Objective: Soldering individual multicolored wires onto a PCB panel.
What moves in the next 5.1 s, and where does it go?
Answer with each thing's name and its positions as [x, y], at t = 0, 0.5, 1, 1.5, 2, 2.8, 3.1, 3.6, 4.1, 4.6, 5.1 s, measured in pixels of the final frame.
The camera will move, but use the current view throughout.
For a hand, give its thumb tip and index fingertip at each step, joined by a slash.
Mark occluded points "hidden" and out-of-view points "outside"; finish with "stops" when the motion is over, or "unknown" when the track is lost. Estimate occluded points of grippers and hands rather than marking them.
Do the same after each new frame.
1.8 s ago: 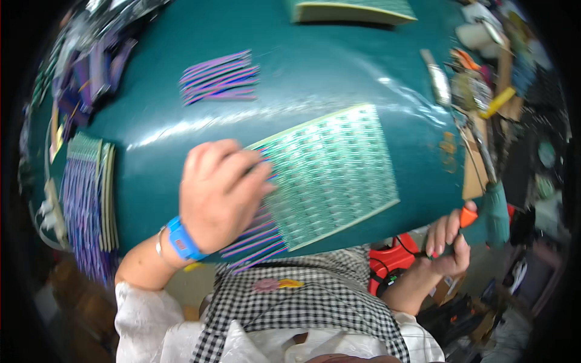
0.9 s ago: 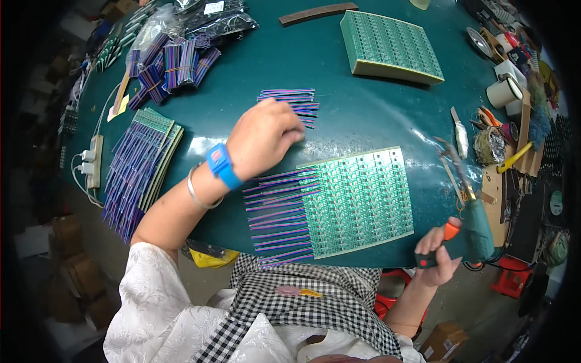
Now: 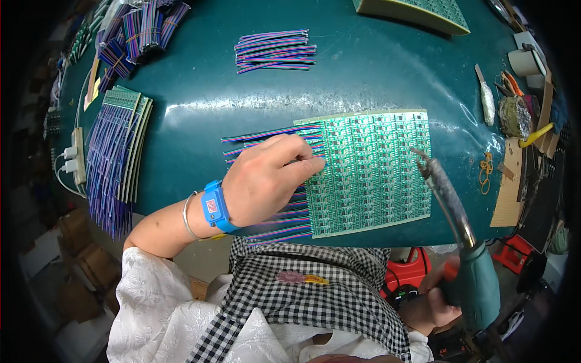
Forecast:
teal soldering gun with orange trigger: [477, 277] [429, 251] [426, 241] [438, 241] [441, 238] [437, 243] [430, 244] [441, 242] [437, 247] stops
multicolored ribbon wire: [307, 160] [315, 161] [317, 159] stops
left hand: [301, 173]/[320, 163] [292, 182]/[319, 164] [296, 185]/[318, 164] [293, 186]/[317, 164] [293, 187]/[317, 163] [293, 188]/[317, 164] [296, 184]/[316, 165] [292, 188]/[316, 165] [294, 187]/[318, 166] [294, 190]/[316, 167] [300, 185]/[318, 166]
right hand: [427, 288]/[452, 251] [390, 276]/[403, 239] [388, 268]/[398, 245] [398, 268]/[404, 244] [398, 269]/[407, 246] [396, 269]/[403, 250] [388, 271]/[399, 252] [401, 268]/[407, 251] [394, 273]/[406, 253] [389, 270]/[401, 243] [392, 274]/[400, 247]

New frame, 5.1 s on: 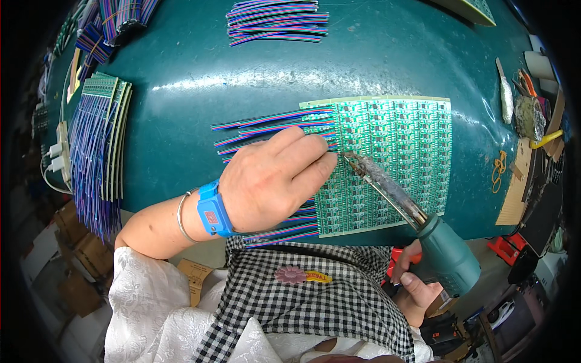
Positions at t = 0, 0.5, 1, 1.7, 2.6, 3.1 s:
right hand: [402, 276]/[411, 245] [408, 275]/[416, 246] [398, 276]/[411, 253] [400, 277]/[413, 257] [407, 276]/[414, 251] [397, 274]/[409, 253]

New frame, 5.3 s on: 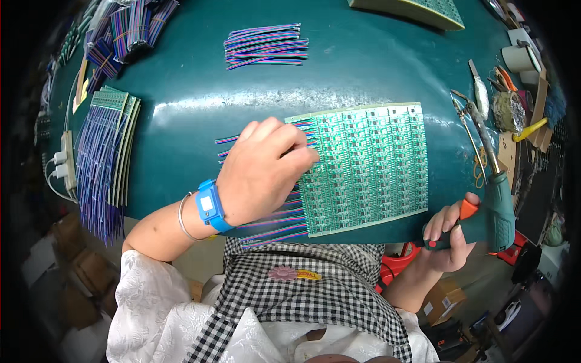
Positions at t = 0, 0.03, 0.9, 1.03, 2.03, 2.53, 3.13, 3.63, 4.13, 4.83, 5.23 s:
teal soldering gun with orange trigger: [499, 207] [499, 206] [443, 239] [436, 240] [436, 237] [444, 234] [432, 241] [445, 236] [477, 219] [500, 232] [539, 221]
multicolored ribbon wire: [310, 148] [310, 148] [313, 154] [314, 155] [317, 154] [317, 154] [317, 156] [317, 155] [268, 167] stops
left hand: [298, 165]/[310, 159] [298, 166]/[310, 160] [291, 181]/[310, 160] [290, 185]/[310, 161] [289, 190]/[310, 161] [288, 190]/[309, 162] [290, 191]/[311, 163] [290, 191]/[311, 162] [272, 190]/[279, 175] [282, 67]/[276, 62] [295, 41]/[293, 39]
right hand: [460, 229]/[471, 188] [459, 228]/[470, 187] [401, 271]/[409, 234] [395, 267]/[402, 238] [394, 266]/[401, 244] [401, 265]/[408, 244] [390, 269]/[400, 248] [401, 271]/[409, 226] [440, 255]/[445, 208] [469, 257]/[477, 218] [518, 226]/[525, 197]

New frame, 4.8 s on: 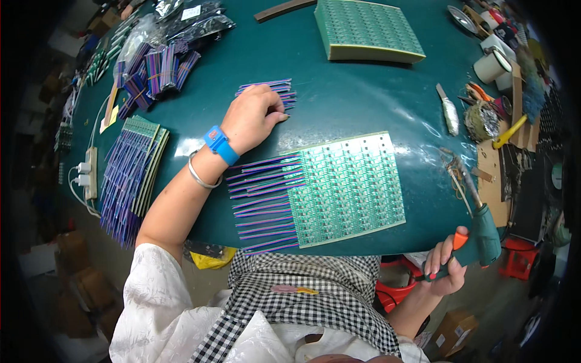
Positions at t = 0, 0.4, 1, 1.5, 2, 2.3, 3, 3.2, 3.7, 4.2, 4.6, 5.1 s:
teal soldering gun with orange trigger: [484, 230] [527, 209] [446, 206] [427, 248] [412, 252] [409, 248] [418, 245] [415, 246] [412, 251] [421, 247] [411, 248] [420, 244]
multicolored ribbon wire: hidden [290, 98] [301, 186] [301, 184] [305, 186] stops
left hand: [280, 115]/[276, 111] [286, 95]/[285, 93] [294, 188]/[303, 180] [286, 197]/[303, 188] [290, 200]/[305, 189] [292, 200]/[304, 189] [290, 202]/[303, 190] [291, 200]/[304, 190] [291, 202]/[304, 190] [291, 203]/[303, 190] [287, 206]/[303, 190] [285, 209]/[303, 190]
right hand: [455, 259]/[460, 223] [504, 220]/[508, 192] [413, 244]/[418, 200] [390, 283]/[394, 242] [375, 280]/[382, 255] [372, 277]/[381, 258] [381, 278]/[387, 252] [379, 277]/[385, 255] [374, 279]/[384, 264] [384, 281]/[390, 253] [375, 279]/[383, 260] [385, 276]/[389, 256]

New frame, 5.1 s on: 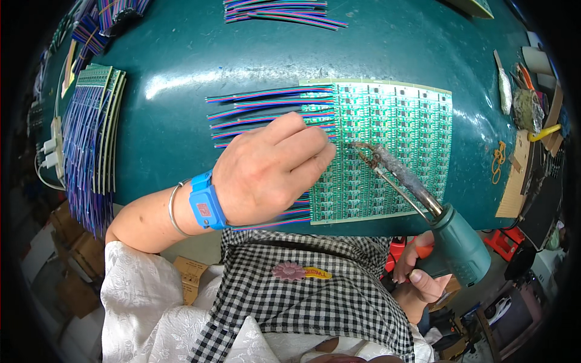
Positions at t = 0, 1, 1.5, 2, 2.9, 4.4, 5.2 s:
teal soldering gun with orange trigger: [459, 240] [463, 242] [522, 270] [475, 214] [493, 231] [458, 260] [443, 253]
multicolored ribbon wire: [330, 140] [334, 141] [228, 147] stops
multicolored ribbon wire: hidden hidden hidden hidden [315, 21] [316, 149] [321, 149]
left hand: [296, 172]/[326, 148] [298, 177]/[326, 150] [289, 122]/[307, 111] [293, 19]/[291, 13] [317, 26]/[324, 19] [294, 163]/[329, 154] [292, 167]/[326, 154]
right hand: [416, 272]/[420, 242] [419, 274]/[427, 227] [477, 273]/[507, 241] [443, 247]/[447, 240] [448, 253]/[468, 213] [409, 290]/[422, 241] [396, 282]/[410, 243]

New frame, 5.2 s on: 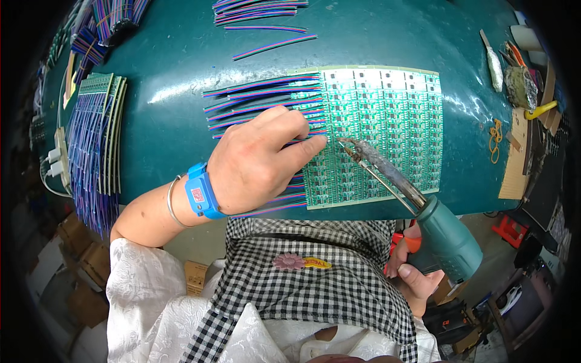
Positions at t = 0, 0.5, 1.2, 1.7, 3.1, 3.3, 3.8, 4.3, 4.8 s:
teal soldering gun with orange trigger: [446, 233] [442, 229] [448, 230] [441, 231] [449, 234] [442, 236] [451, 234] [466, 230] [471, 231]
multicolored ribbon wire: [274, 45] [274, 45] [274, 45] [274, 45] [274, 45] [274, 45] [274, 45] [274, 45] [299, 44]
left hand: [288, 155]/[318, 140] [295, 160]/[320, 141] [294, 163]/[319, 141] [295, 159]/[320, 141] [292, 166]/[319, 142] [291, 167]/[320, 143] [288, 172]/[319, 144] [286, 164]/[302, 149] [298, 45]/[288, 36]
right hand: [399, 265]/[411, 226] [395, 261]/[404, 233] [400, 264]/[410, 228] [393, 261]/[407, 239] [403, 265]/[411, 239] [395, 267]/[407, 238] [405, 266]/[415, 232] [419, 265]/[428, 221] [426, 263]/[439, 217]

